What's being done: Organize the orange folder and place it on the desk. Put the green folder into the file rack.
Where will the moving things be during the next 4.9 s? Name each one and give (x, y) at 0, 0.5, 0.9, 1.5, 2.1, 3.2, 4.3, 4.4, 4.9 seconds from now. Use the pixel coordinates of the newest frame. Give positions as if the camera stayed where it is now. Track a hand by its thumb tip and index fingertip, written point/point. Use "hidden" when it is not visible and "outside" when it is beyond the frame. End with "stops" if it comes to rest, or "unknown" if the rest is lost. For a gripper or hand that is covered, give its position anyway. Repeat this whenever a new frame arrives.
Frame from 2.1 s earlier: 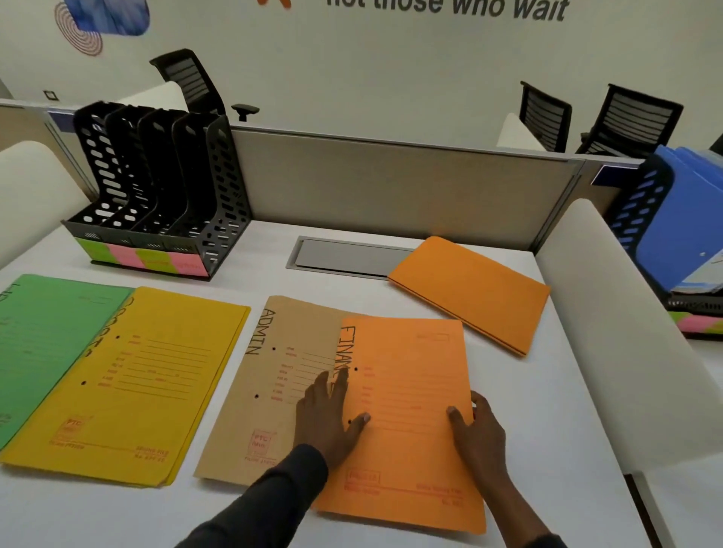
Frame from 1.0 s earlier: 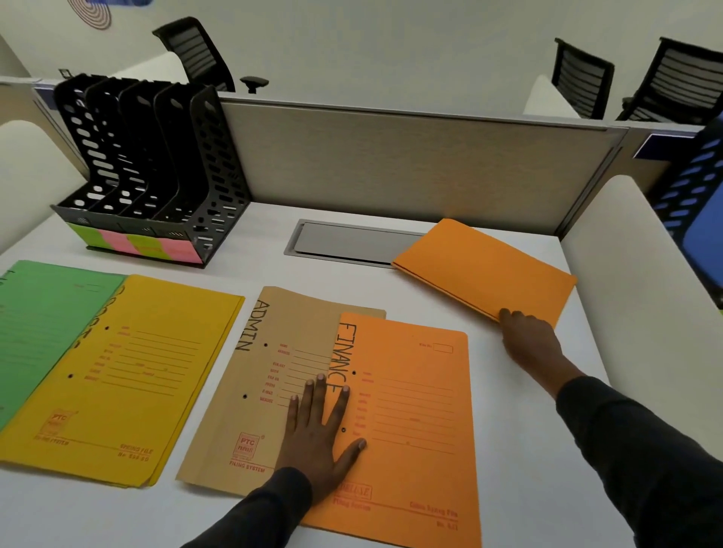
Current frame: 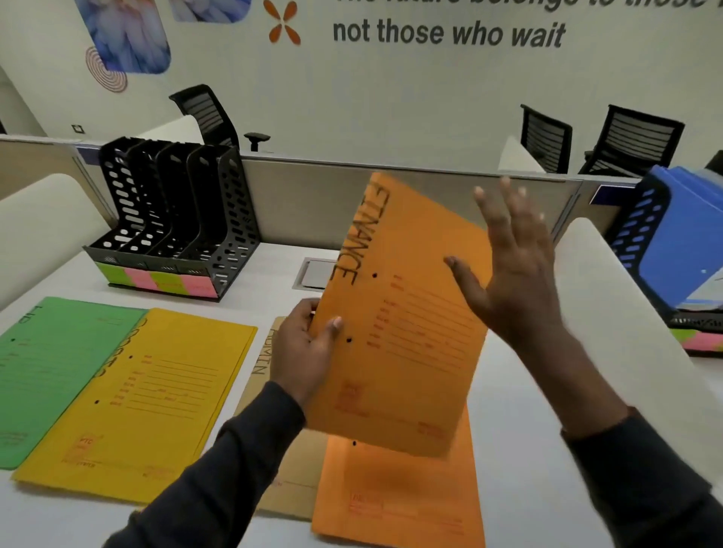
orange FINANCE folder: (401, 316) (405, 437) (417, 431) (473, 366) (482, 426) (406, 343) stops
left hand: (336, 314)/(334, 307) (359, 433)/(332, 415) (374, 413)/(370, 405) (401, 406)/(396, 383) (438, 442)/(414, 429) (178, 394)/(167, 388) (12, 356)/outside (13, 355)/outside (20, 345)/(5, 354)
right hand: (451, 254)/(485, 193) (433, 462)/(475, 434) (443, 449)/(481, 429) (517, 395)/(525, 392) (549, 439)/(557, 446) (238, 405)/(267, 391) (11, 355)/(67, 352) (6, 354)/(67, 352) (13, 352)/(75, 349)

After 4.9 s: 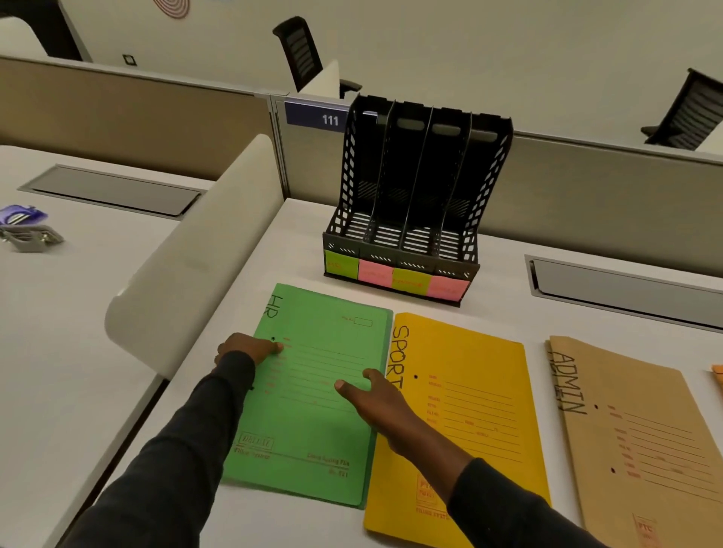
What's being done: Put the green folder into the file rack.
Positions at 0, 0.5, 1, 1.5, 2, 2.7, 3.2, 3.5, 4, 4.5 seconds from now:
bright green HR folder: (316, 390) (316, 336) (332, 274) (319, 342) (312, 376) (291, 71) (334, 89) (345, 88) (340, 109) (343, 134)
left hand: (284, 350)/(259, 356) (294, 286)/(290, 281) (306, 232)/(303, 222) (278, 290)/(268, 284) (277, 326)/(254, 323) (277, 76)/(269, 43) (330, 141)/(328, 117) (346, 140)/(346, 117) (343, 182)/(341, 160) (344, 198)/(343, 183)
right hand: (338, 376)/(364, 365) (358, 336)/(380, 339) (383, 282)/(401, 279) (380, 339)/(390, 333) (347, 362)/(364, 357) (360, 68)/(359, 106) (402, 16)/(375, 54) (408, 28)/(379, 61) (375, 78)/(385, 99) (365, 95)/(389, 101)

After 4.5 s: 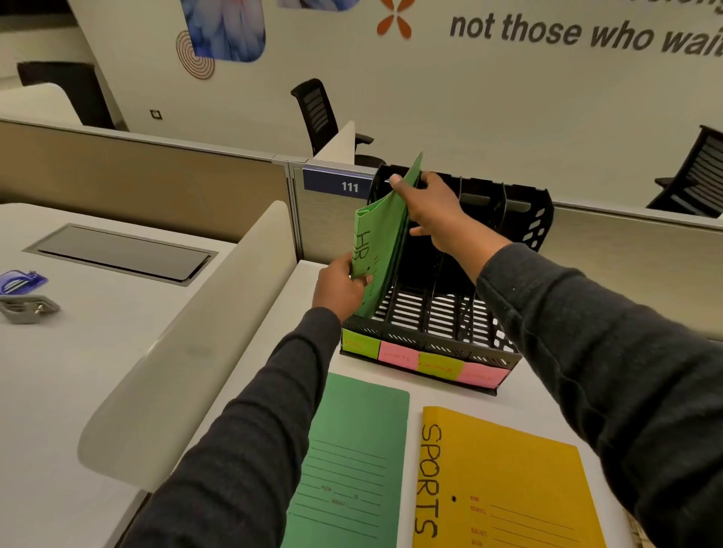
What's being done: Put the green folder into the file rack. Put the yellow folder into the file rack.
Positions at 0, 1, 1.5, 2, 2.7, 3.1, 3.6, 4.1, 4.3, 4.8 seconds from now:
bright green HR folder: (382, 243) (348, 222) stops
pale green HR folder: (350, 463) (324, 515) (319, 471) (348, 213) (391, 209) (387, 233) stops
yellow SPORTS folder: (503, 486) (503, 486) (503, 486) (503, 486) (503, 486) (503, 486) (503, 486) (503, 486) outside outside
left hand: (367, 278)/(365, 261) (285, 463)/(232, 460) (303, 406)/(289, 395) (336, 280)/(342, 250) (373, 264)/(376, 235) (373, 282)/(374, 262) (372, 315)/(360, 299) (437, 493)/(403, 482) (456, 537)/(414, 522) (494, 534)/(455, 513)
right hand: (394, 175)/(418, 176) (355, 513)/(381, 476) (357, 432)/(364, 431) (427, 109)/(381, 155) (452, 64)/(401, 115) (411, 132)/(419, 164) (420, 214)/(422, 236) (529, 473)/(529, 474) outside outside

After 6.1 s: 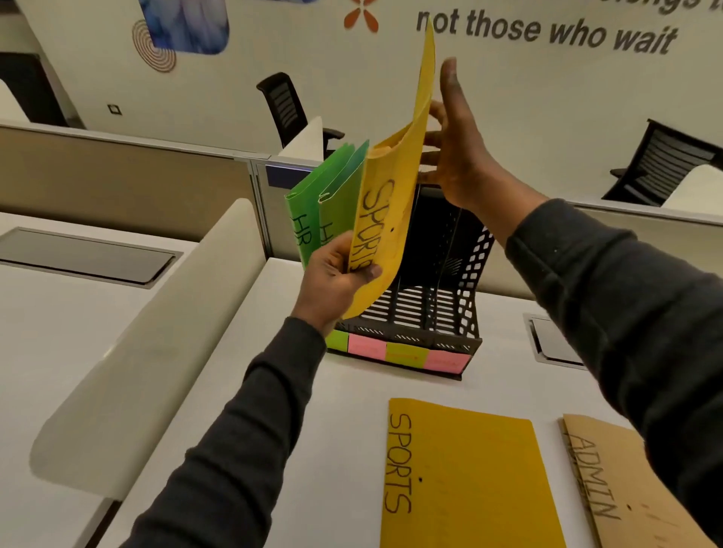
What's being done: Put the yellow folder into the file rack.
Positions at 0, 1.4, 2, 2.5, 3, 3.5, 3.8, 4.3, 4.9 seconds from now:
yellow SPORTS folder: (390, 198) (381, 230) stops
yellow SPORTS folder: (469, 480) (469, 480) outside outside (455, 483) (382, 256) (397, 194) (407, 195) (396, 243)
left hand: (379, 271)/(386, 243) (381, 371)/(362, 358) (421, 507)/(372, 489) (438, 492)/(403, 491) (455, 430)/(455, 400) (392, 306)/(404, 261) (396, 251)/(404, 219) (399, 257)/(407, 232) (388, 310)/(373, 292)
right hand: (440, 72)/(414, 105) (425, 255)/(431, 267) outside/(532, 524) outside/(530, 512) (501, 438)/(512, 436) (474, 172)/(431, 197) (465, 62)/(425, 99) (416, 115)/(411, 132) (430, 180)/(431, 217)

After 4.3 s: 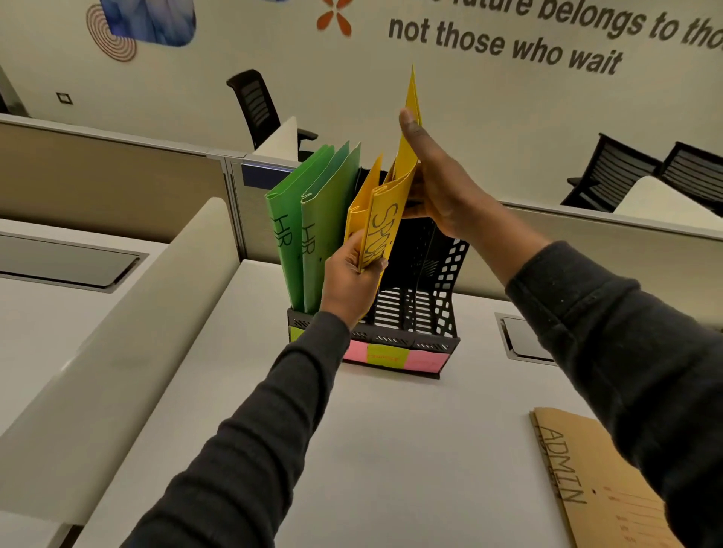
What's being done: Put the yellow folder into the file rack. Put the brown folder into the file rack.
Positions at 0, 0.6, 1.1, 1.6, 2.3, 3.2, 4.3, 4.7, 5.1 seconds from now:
yellow SPORTS folder: (390, 198) (378, 245) (368, 245) stops
brown ADMIN folder: (599, 484) (599, 484) (599, 484) (605, 524) (528, 522) (497, 347) (492, 203) (493, 212) (460, 258)
left hand: (383, 260)/(392, 234) (371, 312)/(356, 294) (511, 483)/(490, 472) outside/(582, 543) (508, 544)/(477, 531) (552, 429)/(548, 389) (476, 295)/(480, 282) (469, 296)/(479, 283) (442, 319)/(434, 303)
right hand: (403, 120)/(395, 136) (415, 184)/(413, 220) (535, 466)/(536, 466) outside outside (582, 312)/(543, 326) (530, 116)/(493, 148) (530, 125)/(487, 161) (499, 182)/(494, 191)

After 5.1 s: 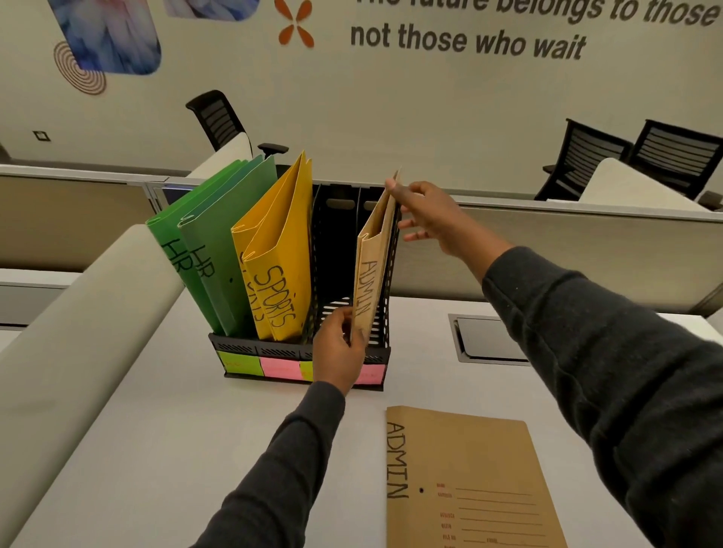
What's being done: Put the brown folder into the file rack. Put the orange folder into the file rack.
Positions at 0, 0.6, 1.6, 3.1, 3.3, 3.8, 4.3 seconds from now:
brown ADMIN folder: (469, 484) (469, 484) (415, 397) (385, 257) stops
left hand: (363, 331)/(355, 314) (407, 522)/(374, 502) (457, 463)/(456, 429) (380, 320)/(377, 308) (384, 335)/(372, 319) (477, 494)/(460, 460) outside/(531, 521)
right hand: (393, 183)/(403, 193) (493, 468)/(505, 459) (489, 373)/(472, 376) (388, 184)/(400, 214) (420, 196)/(411, 233) (569, 472)/(596, 445) outside

